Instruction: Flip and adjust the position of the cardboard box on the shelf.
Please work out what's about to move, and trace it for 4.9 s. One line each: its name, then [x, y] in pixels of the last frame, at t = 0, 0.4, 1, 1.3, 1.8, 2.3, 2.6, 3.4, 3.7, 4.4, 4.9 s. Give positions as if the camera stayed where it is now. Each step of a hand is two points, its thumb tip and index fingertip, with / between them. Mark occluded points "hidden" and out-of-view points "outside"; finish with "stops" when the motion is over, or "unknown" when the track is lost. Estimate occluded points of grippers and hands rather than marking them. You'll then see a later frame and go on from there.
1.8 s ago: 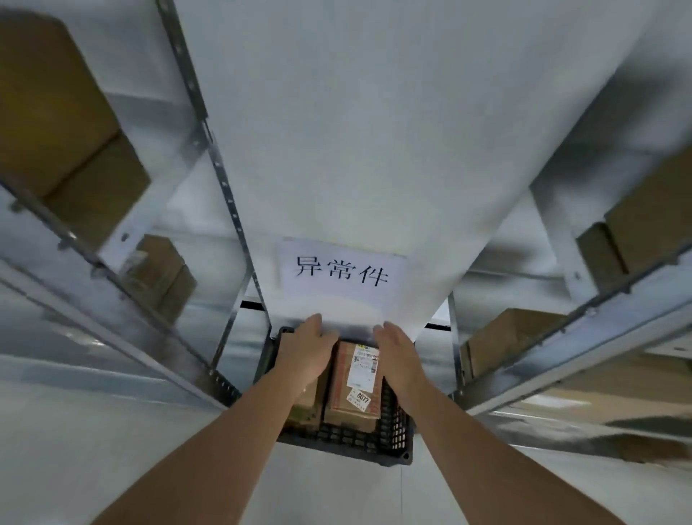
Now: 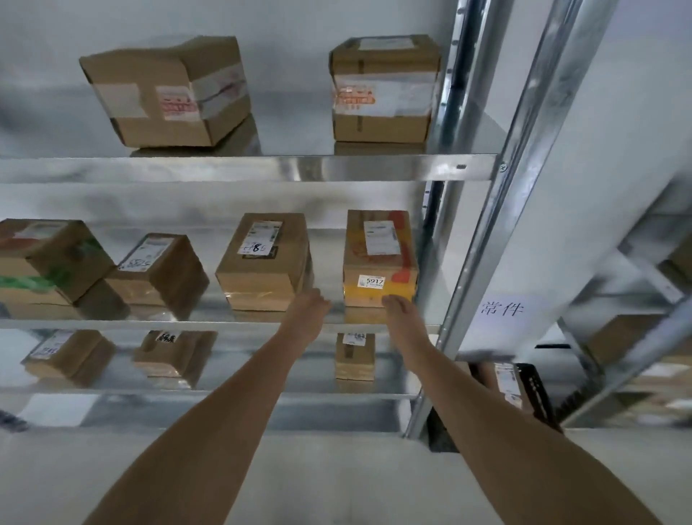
left hand: [324, 299]/[322, 302] [325, 342]/[328, 342] [338, 362]/[337, 364] [342, 362]/[346, 366] [341, 381]/[339, 366] [329, 372]/[336, 369] [329, 372]/[337, 369] [331, 370]/[332, 363] [330, 371]/[337, 364] [333, 373]/[340, 364] [335, 379]/[338, 366]
right hand: [387, 303]/[378, 314] [372, 341]/[366, 353] [371, 372]/[367, 376] [371, 363]/[369, 365] [372, 371]/[370, 368] [375, 372]/[370, 366] [375, 373]/[370, 367] [364, 382]/[361, 373] [367, 378]/[361, 371] [369, 378]/[362, 370] [357, 382]/[368, 365]

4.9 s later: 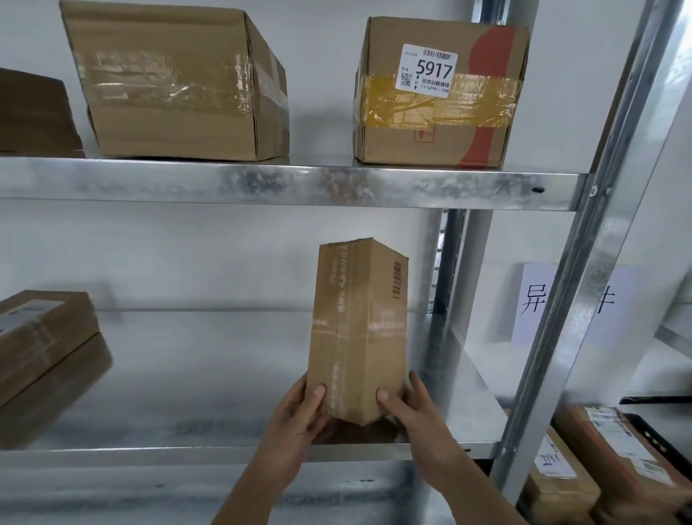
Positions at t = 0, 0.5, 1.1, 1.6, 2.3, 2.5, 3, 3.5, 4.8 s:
narrow cardboard box with white shipping label and barcode: [358, 330] [363, 331] [360, 333] [359, 333] [360, 333] [363, 330] [360, 334] [360, 333] [368, 360]
left hand: [325, 389]/[330, 369] [309, 388]/[320, 372] [308, 392]/[319, 376] [308, 382]/[325, 376] [323, 384]/[323, 370] [324, 382]/[326, 364] [318, 379]/[330, 370] [317, 379]/[329, 369] [332, 331]/[353, 341]
right hand: [375, 394]/[391, 366] [413, 384]/[400, 372] [405, 388]/[396, 371] [404, 390]/[395, 372] [401, 385]/[391, 369] [411, 380]/[389, 371] [396, 389]/[385, 373] [395, 388]/[384, 374] [403, 335]/[384, 328]

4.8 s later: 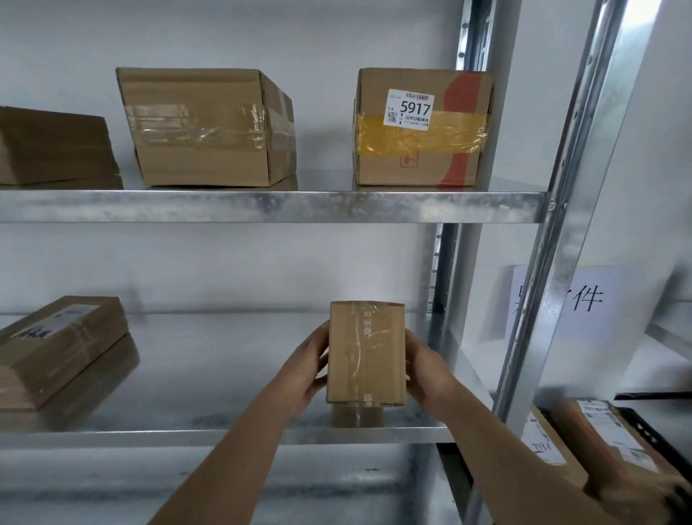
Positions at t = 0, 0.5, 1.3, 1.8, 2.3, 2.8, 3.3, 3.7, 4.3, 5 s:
narrow cardboard box with white shipping label and barcode: [367, 353] [365, 350] [357, 337] [372, 341] [373, 338] [371, 346] [367, 358] [363, 364] [363, 351] [363, 352]
left hand: [335, 327]/[354, 336] [333, 324]/[353, 337] [318, 305]/[335, 318] [334, 316]/[354, 329] [337, 324]/[358, 338] [332, 321]/[350, 345] [340, 318]/[352, 341] [342, 338]/[349, 346] [357, 329]/[348, 344] [357, 335]/[348, 346]
right hand: [397, 331]/[381, 325] [394, 330]/[379, 326] [399, 313]/[385, 317] [405, 322]/[382, 337] [401, 321]/[378, 347] [400, 326]/[379, 345] [398, 344]/[379, 352] [377, 334]/[372, 350] [364, 328]/[372, 344] [366, 339]/[374, 346]

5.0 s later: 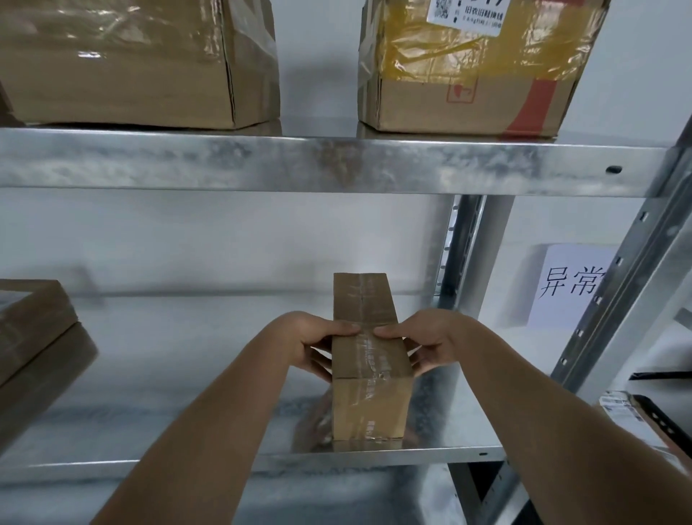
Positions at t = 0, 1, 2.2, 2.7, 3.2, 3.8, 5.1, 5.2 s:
narrow cardboard box with white shipping label and barcode: [370, 356] [381, 360] [362, 372] [362, 371] [373, 360] [374, 373] stops
left hand: [362, 336]/[350, 347] [335, 348]/[332, 324] [355, 355]/[337, 359] [354, 348]/[339, 360] [352, 341]/[322, 325] [370, 338]/[351, 361] [365, 338]/[351, 363] [362, 337]/[349, 364]
right hand: [374, 342]/[383, 347] [392, 334]/[411, 332] [376, 358]/[386, 362] [375, 356]/[387, 362] [410, 320]/[400, 341] [377, 340]/[393, 354] [376, 338]/[391, 360] [377, 326]/[387, 358]

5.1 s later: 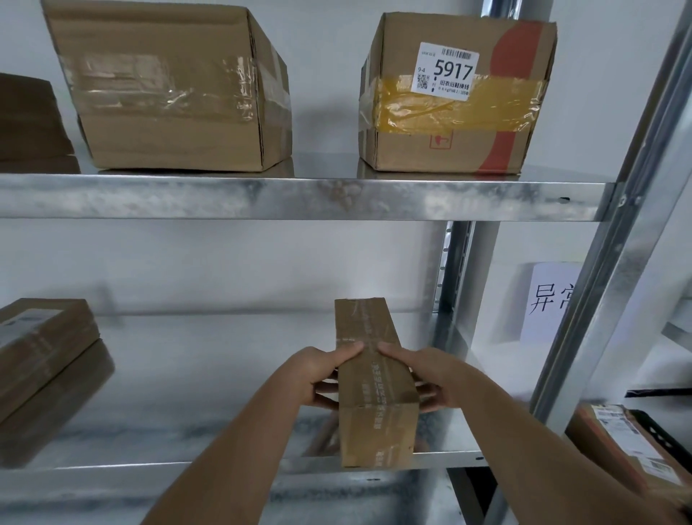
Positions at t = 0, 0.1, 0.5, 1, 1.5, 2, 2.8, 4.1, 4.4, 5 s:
narrow cardboard box with white shipping label and barcode: [374, 381] [372, 380] [362, 373] [376, 388] [375, 387] [374, 389] [375, 375] [367, 354] stops
left hand: [367, 347]/[354, 371] [364, 346]/[352, 372] [328, 348]/[319, 332] [364, 357]/[342, 377] [367, 361]/[340, 373] [365, 364]/[344, 375] [361, 332]/[354, 347] [361, 283]/[348, 309] [369, 278]/[355, 307] [366, 290]/[356, 307]
right hand: [376, 347]/[391, 369] [377, 335]/[387, 367] [380, 349]/[394, 372] [379, 357]/[400, 372] [378, 367]/[398, 376] [379, 369]/[395, 374] [393, 337]/[396, 359] [381, 283]/[391, 317] [377, 283]/[390, 316] [379, 295]/[392, 315]

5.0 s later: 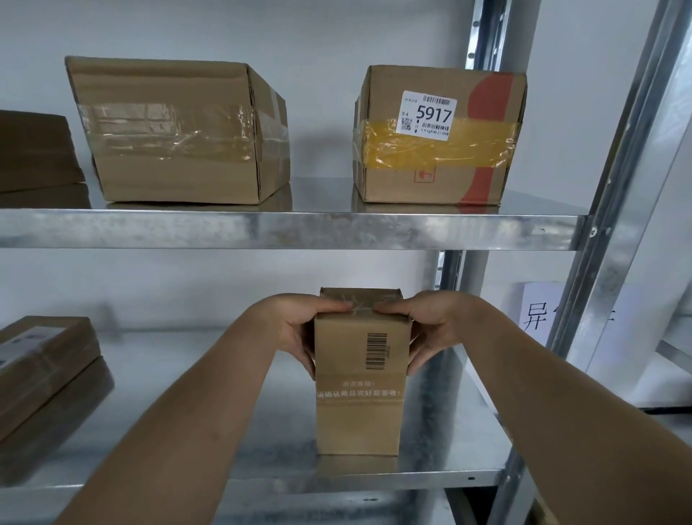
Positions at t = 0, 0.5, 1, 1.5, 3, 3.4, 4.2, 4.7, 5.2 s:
left hand: [359, 312]/[349, 327] [361, 307]/[348, 325] [311, 291]/[326, 351] [306, 363]/[328, 371] [355, 301]/[335, 328] [354, 303]/[327, 332] [360, 314]/[342, 324] [359, 307]/[339, 331] [318, 290]/[327, 337]
right hand: [370, 317]/[384, 336] [368, 306]/[382, 336] [420, 298]/[398, 341] [406, 374]/[389, 378] [394, 298]/[395, 341] [383, 306]/[398, 339] [376, 314]/[391, 332] [378, 304]/[392, 334] [416, 294]/[398, 328]

